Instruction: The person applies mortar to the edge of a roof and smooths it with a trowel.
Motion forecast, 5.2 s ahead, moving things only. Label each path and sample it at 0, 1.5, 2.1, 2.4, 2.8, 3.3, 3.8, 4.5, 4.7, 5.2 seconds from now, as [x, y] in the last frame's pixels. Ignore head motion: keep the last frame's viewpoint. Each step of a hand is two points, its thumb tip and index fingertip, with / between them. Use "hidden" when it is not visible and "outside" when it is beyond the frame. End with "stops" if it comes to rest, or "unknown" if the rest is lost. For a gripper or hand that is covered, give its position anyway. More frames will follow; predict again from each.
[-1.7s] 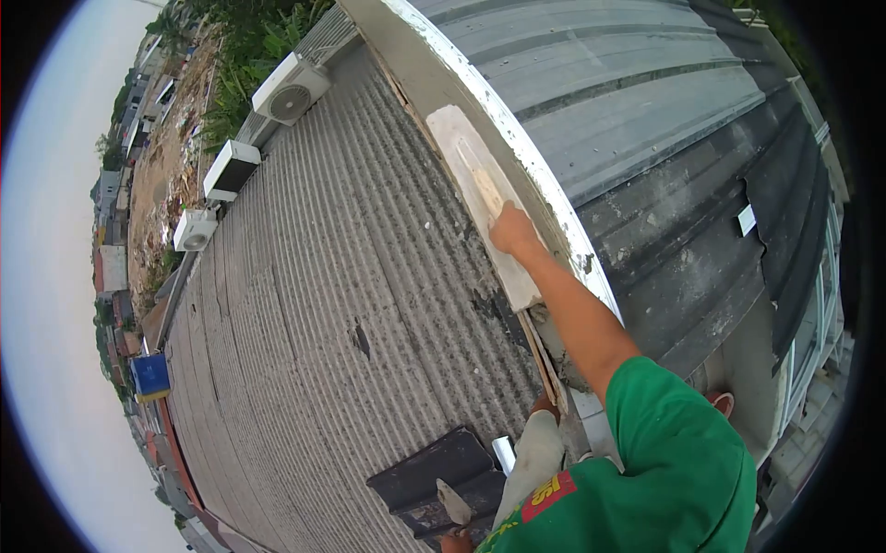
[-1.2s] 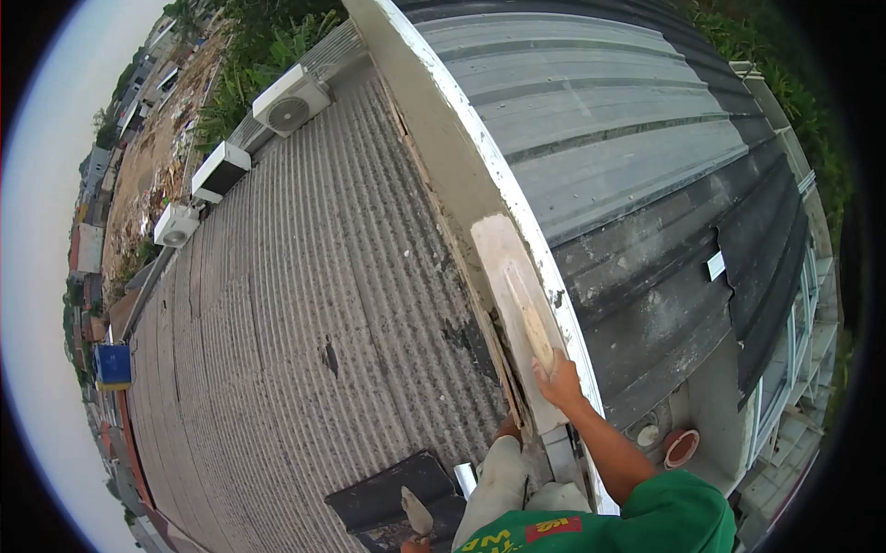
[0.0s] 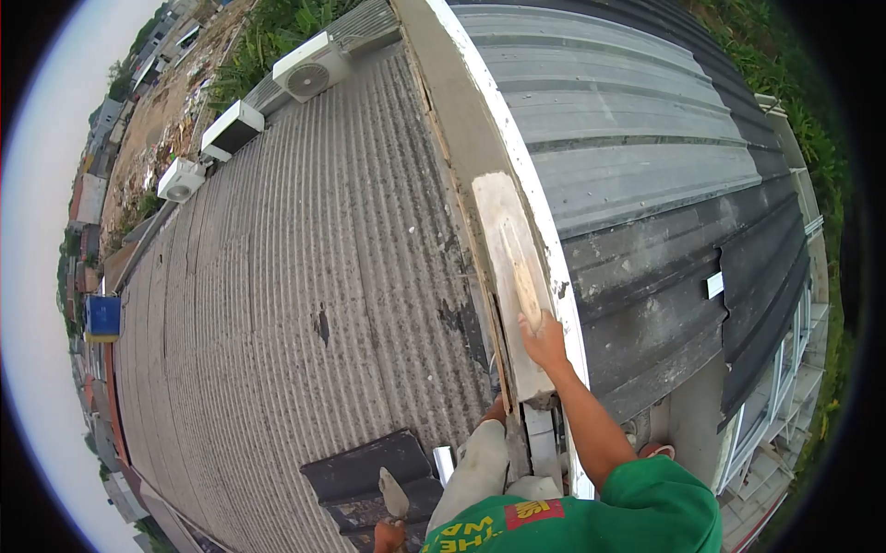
long rectangular plastering float with wooden handle: [516, 281] hidden [499, 258] [536, 368] [496, 167] [549, 342] [559, 447] outside outside [364, 490]
pointed metal trowel with wooden handle: [395, 502] hidden [400, 496] [390, 510] [394, 494] [389, 490] [518, 502] outside outside [576, 449]

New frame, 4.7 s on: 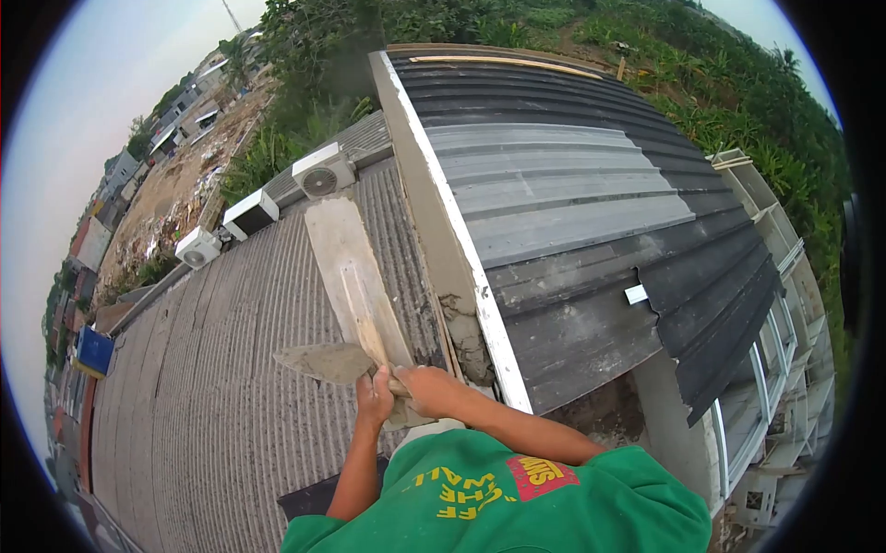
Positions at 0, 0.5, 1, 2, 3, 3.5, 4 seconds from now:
long rectangular plastering float with wooden handle: [360, 307] [341, 383] [346, 464] [350, 460] [407, 373] [416, 378] [463, 389]
pointed metal trowel with wooden handle: [353, 369] [487, 357] [490, 296] [476, 302] [508, 415] [489, 434] [497, 441]
left hand: [378, 367]/[382, 364] [347, 403]/[335, 398] [352, 482]/[341, 473] [359, 476]/[347, 470] [411, 402]/[398, 389] [428, 411]/[421, 394] [470, 420]/[463, 402]
right hand: [405, 408]/[402, 378] [483, 370]/[485, 373] [483, 299]/[488, 302] [478, 299]/[479, 300] [513, 440]/[517, 433] [503, 454]/[504, 450] [516, 490]/[525, 484]

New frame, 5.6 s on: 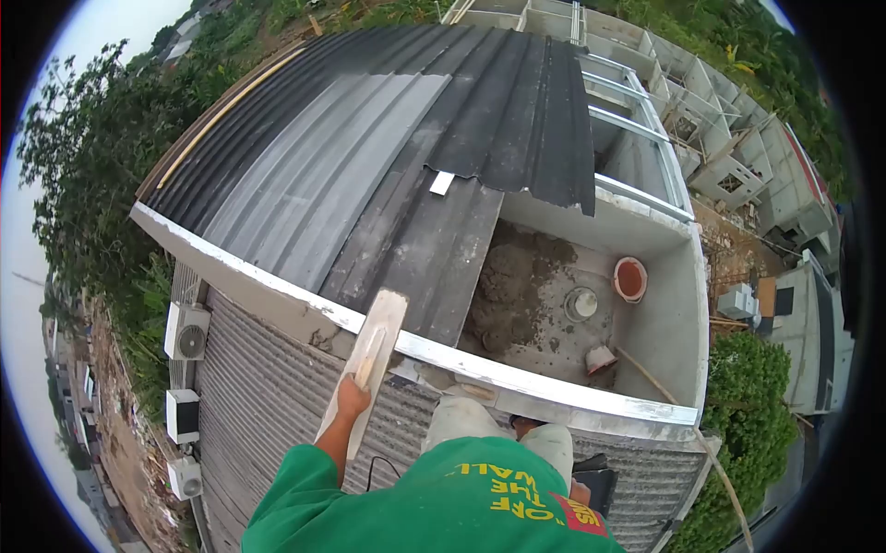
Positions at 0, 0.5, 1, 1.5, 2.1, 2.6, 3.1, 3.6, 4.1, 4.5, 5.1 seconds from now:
long rectangular plastering float with wooden handle: [364, 371] [335, 422] [336, 438] [336, 418] [330, 439] [290, 423] [335, 467] [235, 161] [196, 114] [237, 113] [357, 60]
left hand: [367, 386]/[356, 376] [343, 428]/[329, 429] [344, 443]/[333, 446] [351, 431]/[338, 432] [344, 451]/[332, 451] [293, 427]/[289, 424] [337, 473]/[337, 476] [230, 166]/[226, 170] [189, 118]/[185, 120] [226, 123]/[226, 126] [339, 58]/[349, 54]
right hand: [568, 478]/[571, 486] [568, 425]/[587, 431] [551, 437]/[565, 436] [540, 430]/[554, 428] [538, 286]/[550, 293] [593, 441]/[598, 448] [473, 313]/[489, 320] [414, 95]/[429, 86] [487, 206]/[508, 219] [384, 266]/[376, 298] [324, 275]/[319, 284]

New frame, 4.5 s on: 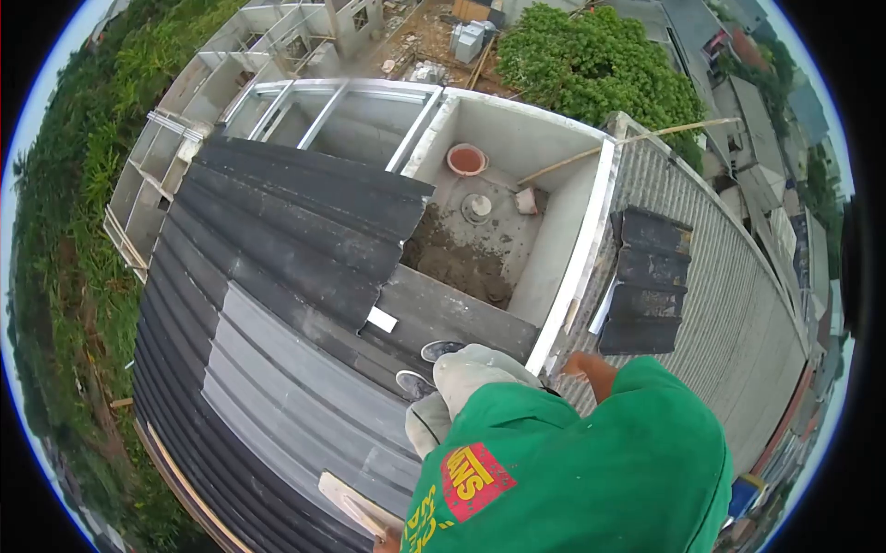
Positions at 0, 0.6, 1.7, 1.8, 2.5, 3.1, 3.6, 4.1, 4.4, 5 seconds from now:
long rectangular plastering float with wooden handle: [371, 514] [340, 395] [443, 231] [463, 223] [523, 199] [580, 132] [571, 154] [607, 203] [591, 231] [507, 248]
left hand: [389, 523]/[385, 523] [334, 413]/[322, 402] [425, 244]/[414, 238] [444, 237]/[433, 230] [506, 214]/[493, 206] [567, 153]/[559, 144] [550, 155]/[548, 148] [584, 178]/[592, 176] [584, 204]/[592, 212] [514, 233]/[516, 249]
right hand: [555, 368]/[568, 373] [525, 417]/[526, 421] [586, 268]/[591, 277] [586, 268]/[592, 276] [585, 268]/[591, 275] [585, 271]/[589, 277] [586, 269]/[591, 277] [589, 266]/[592, 277] [560, 246]/[559, 244] [504, 252]/[502, 253]

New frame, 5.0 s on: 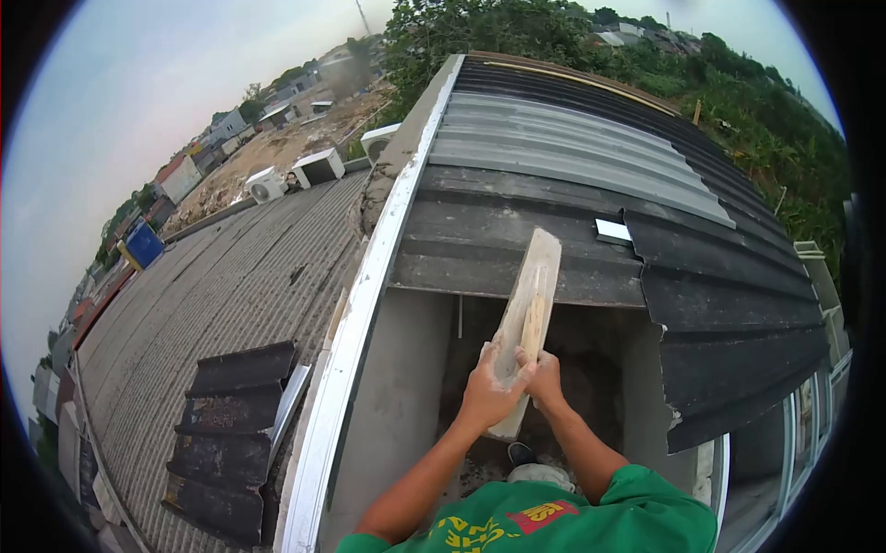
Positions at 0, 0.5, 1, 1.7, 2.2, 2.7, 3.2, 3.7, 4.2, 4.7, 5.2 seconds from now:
long rectangular plastering float with wooden handle: [525, 332] [555, 240] [538, 241] stops
pointed metal trowel with wooden handle: [339, 304] [339, 304] [339, 304] [339, 304] [338, 283] [488, 318] [578, 427] [556, 413] [578, 392] [476, 327] [374, 191]
left hand: [527, 363]/[503, 338] [424, 526]/[413, 521] [449, 487]/[446, 485] outside [440, 551]/[436, 549] [430, 499]/[429, 497] [460, 521]/[449, 515] [453, 531]/[441, 521] [459, 511]/[446, 503] [317, 323]/[320, 324] [345, 294]/[337, 295]
right hand: [517, 350]/[516, 358] [552, 247]/[557, 252] [569, 383]/[576, 385] [319, 313]/[311, 299] [325, 313]/[317, 311] [463, 376]/[459, 355] [574, 447]/[580, 445] [554, 409]/[549, 413] [575, 412]/[577, 411] [500, 345]/[502, 340] [373, 183]/[366, 185]

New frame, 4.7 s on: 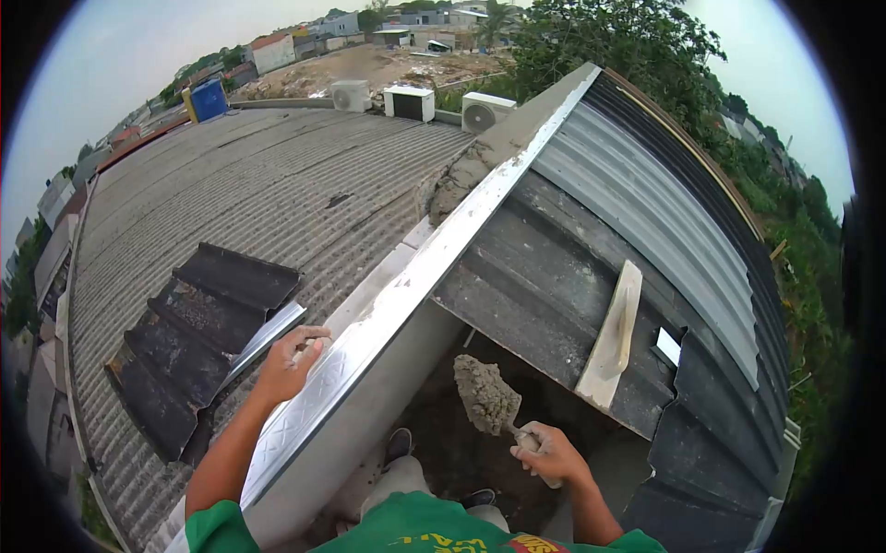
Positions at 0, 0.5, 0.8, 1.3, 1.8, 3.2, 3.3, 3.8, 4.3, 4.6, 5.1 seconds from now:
pointed metal trowel with wooden handle: [498, 409] [456, 172] [492, 330] [534, 509] [512, 474] [433, 180] [436, 177] [454, 179] [486, 144] [482, 146] [485, 153]
left hand: [322, 342]/[326, 336] [374, 282]/[364, 275] [374, 287]/[361, 281] [377, 278]/[363, 271] [373, 270]/[356, 265] [415, 194]/[411, 183] [416, 193]/[411, 181] [421, 198]/[412, 183] stops
right hand: [514, 451]/[518, 443] [468, 169]/[458, 167] [512, 363]/[501, 361] [522, 523]/[528, 520] [506, 475]/[511, 477] [451, 184]/[443, 189] [459, 183]/[449, 187] [480, 194]/[491, 189] [503, 148]/[512, 149] [500, 148]/[506, 162] [507, 162]/[520, 170]

